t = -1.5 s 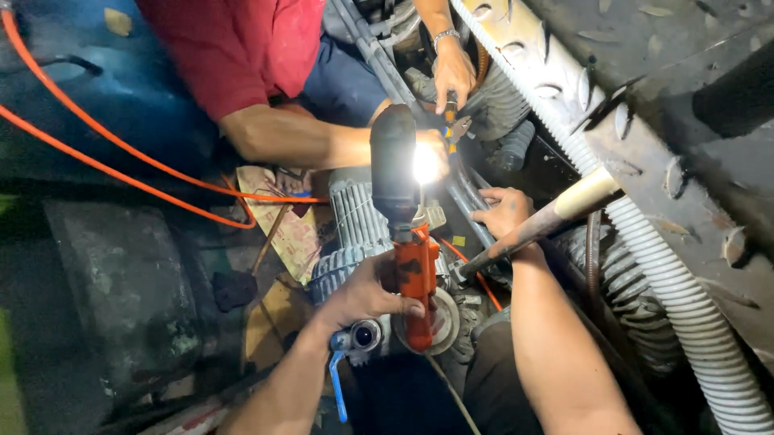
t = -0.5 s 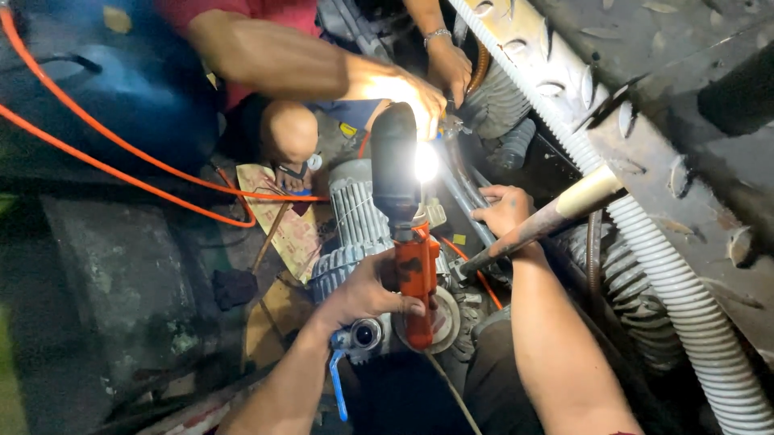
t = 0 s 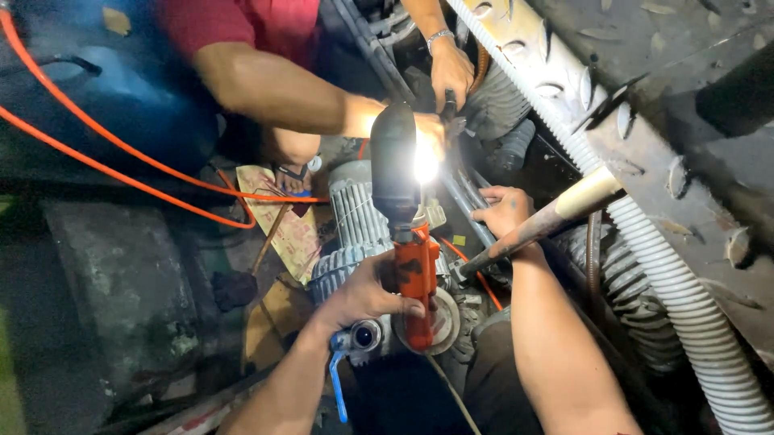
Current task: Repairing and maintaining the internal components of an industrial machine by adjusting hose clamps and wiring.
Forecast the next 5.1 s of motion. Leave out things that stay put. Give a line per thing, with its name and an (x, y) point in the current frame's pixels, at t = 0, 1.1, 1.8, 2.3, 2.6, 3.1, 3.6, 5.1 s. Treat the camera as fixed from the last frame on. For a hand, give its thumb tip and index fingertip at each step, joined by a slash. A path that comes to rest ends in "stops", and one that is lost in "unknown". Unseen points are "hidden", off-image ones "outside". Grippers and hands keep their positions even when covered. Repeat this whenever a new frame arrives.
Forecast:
orange-handled work lamp: (408, 226) (411, 228) (427, 223) (405, 226) stops
brownish translucent hose: (462, 172) (469, 169) (488, 173) (464, 168) (468, 166) (461, 168) stops
left hand: (419, 315)/(423, 269) (424, 315)/(428, 270) (437, 313)/(443, 264) (417, 316)/(423, 266) stops
right hand: (475, 219)/(481, 196) (481, 217)/(486, 195) (495, 213)/(507, 188) (476, 215)/(482, 192) (478, 215)/(487, 192) (478, 217)/(483, 194) (476, 218)/(481, 197) (474, 219)/(477, 198)

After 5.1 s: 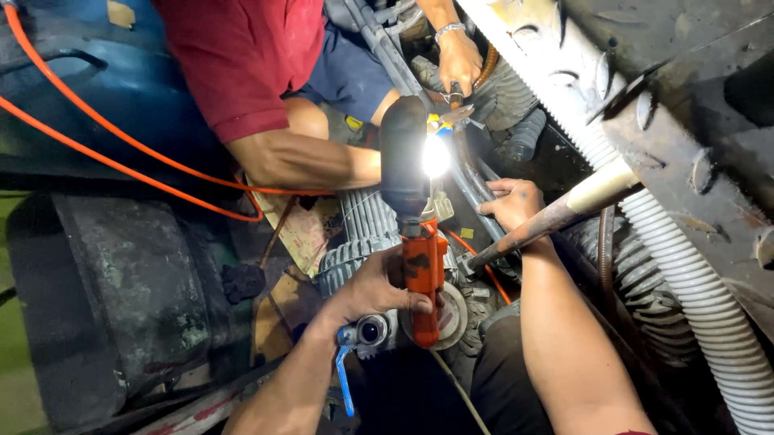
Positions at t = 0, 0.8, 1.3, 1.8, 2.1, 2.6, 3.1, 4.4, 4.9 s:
brownish translucent hose: (469, 162) (468, 160) (468, 159) (468, 159) (469, 160) (469, 159) (469, 159) (475, 168) (476, 178)
right hand: (484, 211)/(487, 190) (484, 211)/(487, 189) (482, 212)/(487, 188) (483, 210)/(487, 188) (483, 209)/(488, 188) (485, 209)/(489, 187) (484, 210)/(488, 188) (474, 192)/(476, 183) (478, 181)/(468, 193)

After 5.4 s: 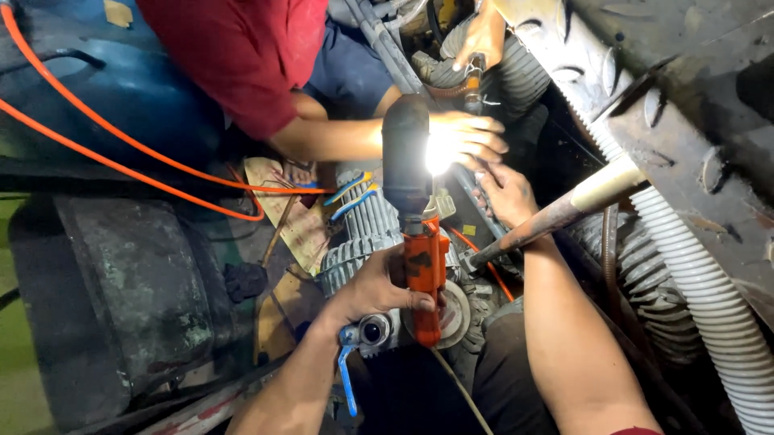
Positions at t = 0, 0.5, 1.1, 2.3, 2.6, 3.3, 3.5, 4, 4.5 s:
brownish translucent hose: (481, 169) (480, 147) (476, 148) (470, 154) stops
right hand: (481, 175)/(476, 172) (481, 175)/(473, 181) (477, 178)/(474, 185) (480, 183)/(482, 171) (488, 183)/(494, 172) (484, 181)/(493, 179) stops

